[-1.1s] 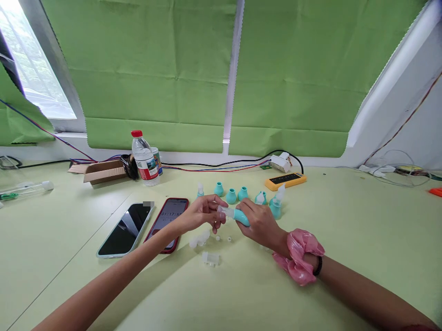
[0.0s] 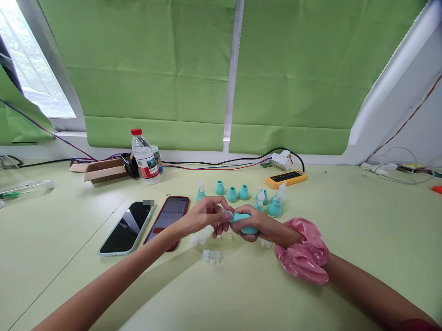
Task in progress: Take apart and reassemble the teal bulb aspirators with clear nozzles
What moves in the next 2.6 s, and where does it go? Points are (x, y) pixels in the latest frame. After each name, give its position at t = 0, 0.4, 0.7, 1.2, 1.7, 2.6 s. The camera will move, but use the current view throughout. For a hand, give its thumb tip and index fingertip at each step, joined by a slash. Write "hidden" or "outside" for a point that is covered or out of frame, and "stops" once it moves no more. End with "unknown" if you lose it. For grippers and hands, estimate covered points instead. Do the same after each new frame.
teal bulb aspirator: (242, 222) (243, 211) (243, 215) (241, 217) (242, 213) (241, 220)
clear nozzle tip: hidden hidden (212, 209) (211, 208) (219, 202) (222, 199)
left hand: (233, 216)/(231, 218) (223, 200)/(228, 203) (203, 214)/(205, 213) (208, 208)/(210, 203) (218, 200)/(219, 198) (220, 198)/(222, 197)
right hand: (231, 230)/(231, 230) (231, 219)/(235, 219) (232, 219)/(236, 219) (230, 222)/(231, 221) (231, 217)/(234, 217) (231, 210)/(233, 219)

